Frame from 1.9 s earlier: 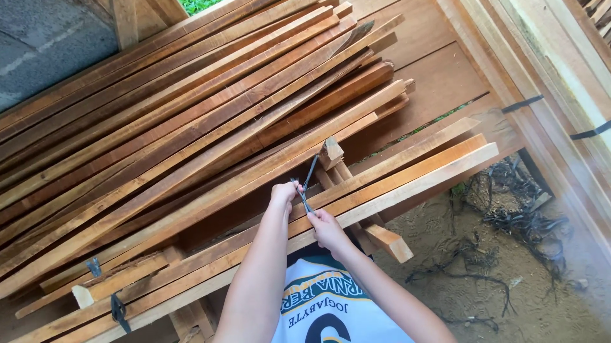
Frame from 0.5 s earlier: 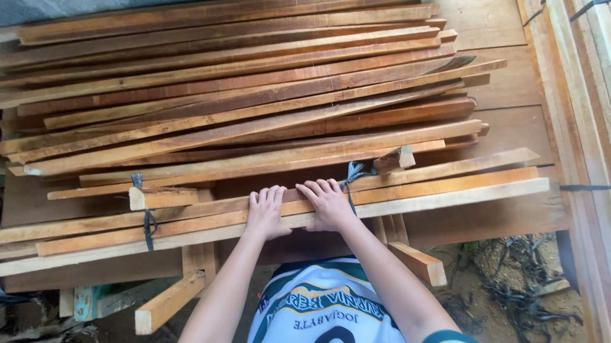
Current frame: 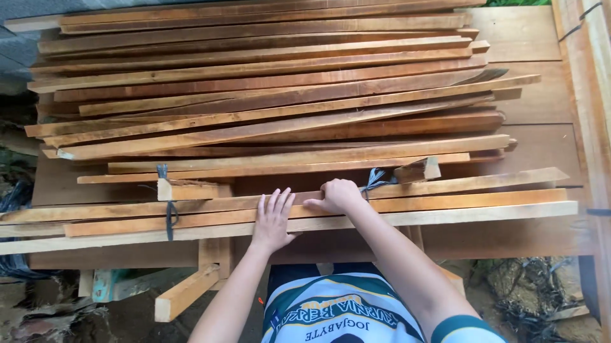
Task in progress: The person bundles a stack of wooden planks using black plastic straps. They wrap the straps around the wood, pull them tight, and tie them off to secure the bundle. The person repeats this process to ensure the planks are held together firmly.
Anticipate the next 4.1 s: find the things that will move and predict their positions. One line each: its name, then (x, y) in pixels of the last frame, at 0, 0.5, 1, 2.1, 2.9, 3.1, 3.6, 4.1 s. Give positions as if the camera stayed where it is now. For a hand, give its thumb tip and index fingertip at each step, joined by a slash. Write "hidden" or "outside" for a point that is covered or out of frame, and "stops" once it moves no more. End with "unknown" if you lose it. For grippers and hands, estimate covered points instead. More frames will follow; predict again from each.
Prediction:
strapped bundle of wooden planks: (291, 213) (279, 210) (281, 223) (288, 248) (282, 242) (285, 237) (283, 233) (273, 226)
left hand: (295, 235)/(292, 195) (293, 228)/(291, 193) (287, 232)/(291, 205) (282, 259)/(280, 232) (264, 233)/(280, 236) (269, 230)/(286, 231) (227, 233)/(246, 230) (228, 219)/(241, 236)
right hand: (306, 204)/(324, 195) (291, 201)/(310, 195) (295, 214)/(313, 203) (310, 263)/(314, 237) (296, 240)/(307, 232) (302, 235)/(315, 217) (271, 235)/(281, 214) (256, 237)/(262, 217)

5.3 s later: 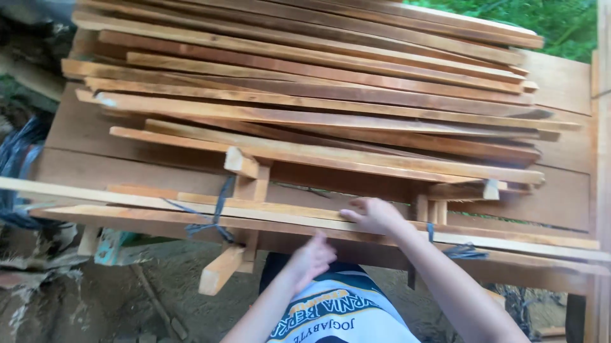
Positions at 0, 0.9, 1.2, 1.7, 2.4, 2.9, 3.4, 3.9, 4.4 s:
strapped bundle of wooden planks: (323, 226) (396, 230) (394, 230) (401, 234) (370, 230) (332, 229) (326, 227) (328, 227) (347, 227)
left hand: (318, 232)/(328, 244) (478, 225)/(445, 225) (463, 234)/(441, 224) (487, 264)/(459, 231) (365, 235)/(365, 254) (314, 231)/(320, 239) (310, 224)/(307, 231) (318, 226)/(316, 239) (391, 213)/(378, 213)
right hand: (343, 214)/(353, 206) (471, 232)/(444, 228) (459, 230)/(439, 238) (491, 255)/(467, 244) (400, 226)/(408, 208) (347, 213)/(365, 216) (343, 217)/(356, 213) (350, 213)/(357, 209) (397, 205)/(403, 215)

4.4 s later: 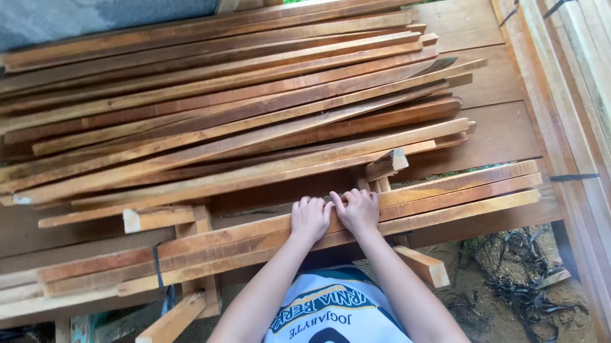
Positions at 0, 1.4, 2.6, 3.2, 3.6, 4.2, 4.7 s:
strapped bundle of wooden planks: (291, 234) (291, 228) (262, 243) (229, 247) (238, 249) (253, 259) (264, 272)
left hand: (331, 205)/(323, 208) (339, 189)/(328, 202) (210, 274)/(240, 285) (167, 269)/(198, 264) (169, 272)/(202, 266) (244, 287)/(252, 275) (258, 283)/(259, 272)
right hand: (333, 196)/(344, 204) (412, 217)/(373, 226) (306, 243)/(308, 253) (192, 246)/(227, 237) (224, 229)/(241, 222) (280, 262)/(299, 228) (298, 282)/(302, 251)

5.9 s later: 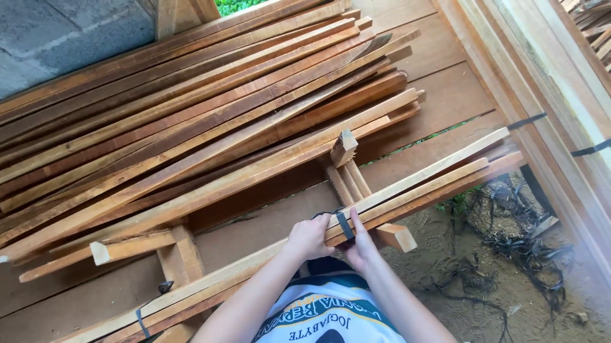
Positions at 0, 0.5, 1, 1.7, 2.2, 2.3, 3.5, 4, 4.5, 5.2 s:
strapped bundle of wooden planks: (272, 264) (273, 264) (258, 274) (219, 294) (217, 291) (230, 287) (220, 264) (230, 261) (224, 247) (232, 246)
left hand: (333, 249)/(327, 222) (340, 246)/(334, 215) (315, 256)/(308, 227) (174, 322)/(195, 310) (164, 300)/(194, 303) (169, 299)/(197, 306) (181, 288)/(199, 281) (191, 276)/(205, 272) (178, 264)/(197, 268) (259, 260)/(234, 223)
right hand: (351, 198)/(345, 220) (354, 200)/(349, 219) (314, 254)/(316, 248) (186, 316)/(204, 289) (170, 294)/(204, 281) (211, 271)/(244, 262) (278, 250)/(282, 266) (295, 237)/(297, 250) (290, 218)/(295, 235) (304, 218)/(309, 230)

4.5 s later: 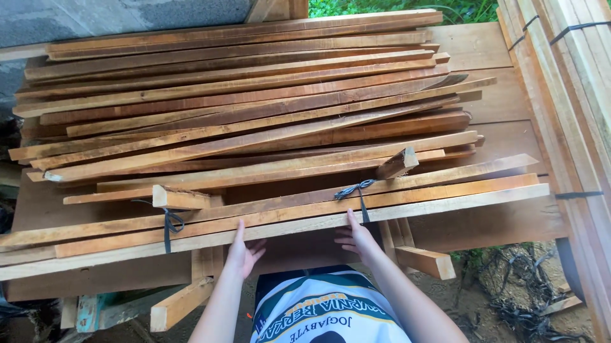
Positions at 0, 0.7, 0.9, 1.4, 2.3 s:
left hand: (240, 215)/(246, 227) (301, 238)/(292, 196) (300, 238)/(293, 196) (259, 239)/(272, 247) (241, 221)/(254, 220)
right hand: (351, 206)/(342, 226) (361, 211)/(357, 225) (338, 226)/(331, 246) (310, 188)/(324, 189) (293, 204)/(311, 198)

